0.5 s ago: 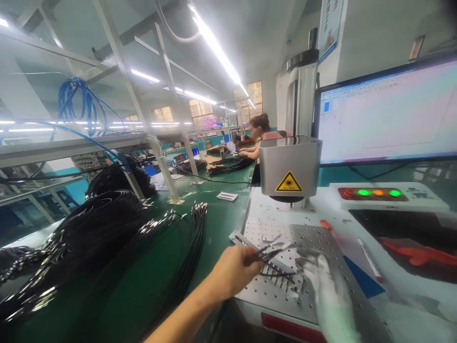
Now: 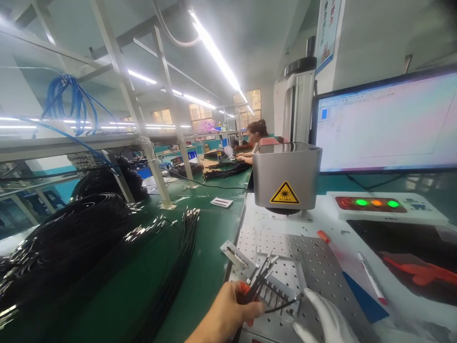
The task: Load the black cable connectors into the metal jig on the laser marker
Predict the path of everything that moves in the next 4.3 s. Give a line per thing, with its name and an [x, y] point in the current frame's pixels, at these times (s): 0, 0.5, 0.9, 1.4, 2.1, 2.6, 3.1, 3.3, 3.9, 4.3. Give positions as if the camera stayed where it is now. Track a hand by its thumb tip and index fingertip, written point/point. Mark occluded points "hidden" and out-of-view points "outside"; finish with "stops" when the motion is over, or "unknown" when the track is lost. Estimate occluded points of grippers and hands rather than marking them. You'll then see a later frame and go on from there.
bunch of black cables with connectors: [256, 286] [256, 302] [256, 300] [260, 304] [261, 303] [254, 291] [253, 288] [254, 288] [256, 293] [258, 297]
left hand: [268, 308]/[257, 311] [263, 322]/[249, 336] [265, 316]/[251, 340] [269, 325]/outside [262, 316]/[259, 333] [253, 311]/[251, 311] [257, 298]/[248, 298] [259, 300]/[253, 300] [258, 312]/[255, 300] [261, 318]/[257, 305]

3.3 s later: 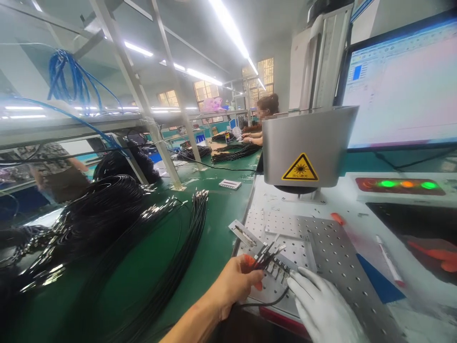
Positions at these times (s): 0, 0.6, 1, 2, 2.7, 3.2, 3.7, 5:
bunch of black cables with connectors: [260, 263] [262, 267] [264, 270] [263, 264] [275, 278] [262, 261] [272, 277] [267, 284]
left hand: [265, 273]/[258, 273] [263, 283]/[261, 273] [267, 288]/[263, 277] [268, 275]/[263, 273] [277, 294]/[273, 288] [263, 272]/[260, 274] [271, 288]/[265, 286] [260, 287]/[257, 285]
right hand: [302, 293]/[288, 279] [302, 294]/[288, 281] [301, 294]/[287, 281] [302, 292]/[288, 281] [304, 295]/[289, 282] [297, 291]/[282, 277] [299, 291]/[282, 278] [295, 287]/[277, 273]

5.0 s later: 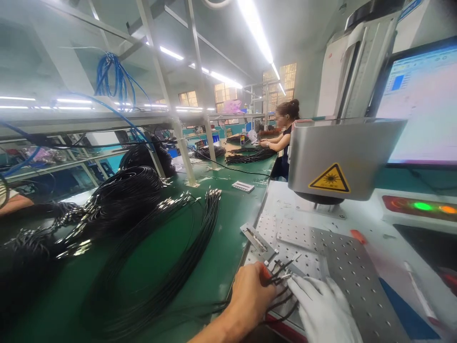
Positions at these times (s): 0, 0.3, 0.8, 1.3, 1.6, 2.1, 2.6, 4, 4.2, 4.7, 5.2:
left hand: [270, 292]/[267, 289] [270, 295]/[269, 292] [263, 280]/[266, 275] [267, 280]/[273, 275] [269, 282]/[274, 278] [273, 282]/[272, 274] [274, 275]/[274, 276] [259, 272]/[270, 261] [264, 283]/[268, 278] [272, 289]/[273, 283] [269, 294]/[273, 277]
right hand: [307, 298]/[287, 281] [306, 297]/[287, 281] [303, 291]/[286, 278] [305, 294]/[286, 280] [304, 292]/[285, 278] [304, 291]/[286, 279] [302, 292]/[285, 280] stops

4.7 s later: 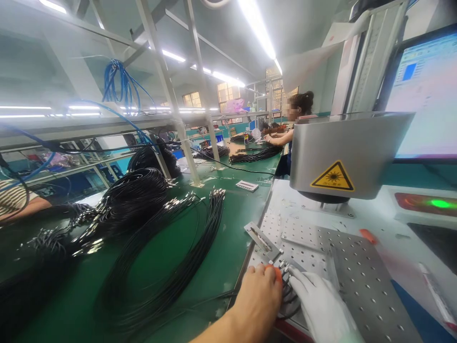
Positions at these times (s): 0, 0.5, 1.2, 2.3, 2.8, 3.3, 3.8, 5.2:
grooved metal jig: [288, 272] [290, 270] [292, 267] [299, 276] [299, 274] [297, 272] [294, 274] [291, 275]
bunch of black cables with connectors: [283, 293] [283, 292] [284, 293] [277, 278] [278, 276] [280, 277] [287, 289] [283, 292]
left hand: [276, 289]/[277, 283] [274, 294]/[277, 276] [281, 287]/[285, 270] [297, 315]/[300, 299] [311, 329]/[304, 306] [313, 326]/[308, 300] [281, 285]/[286, 284] [278, 286]/[287, 272]
right hand: [305, 292]/[289, 280] [304, 292]/[289, 279] [305, 292]/[290, 278] [315, 280]/[291, 265] [318, 275]/[294, 258] [303, 256]/[303, 259] [290, 255]/[296, 257] [290, 254]/[290, 251]

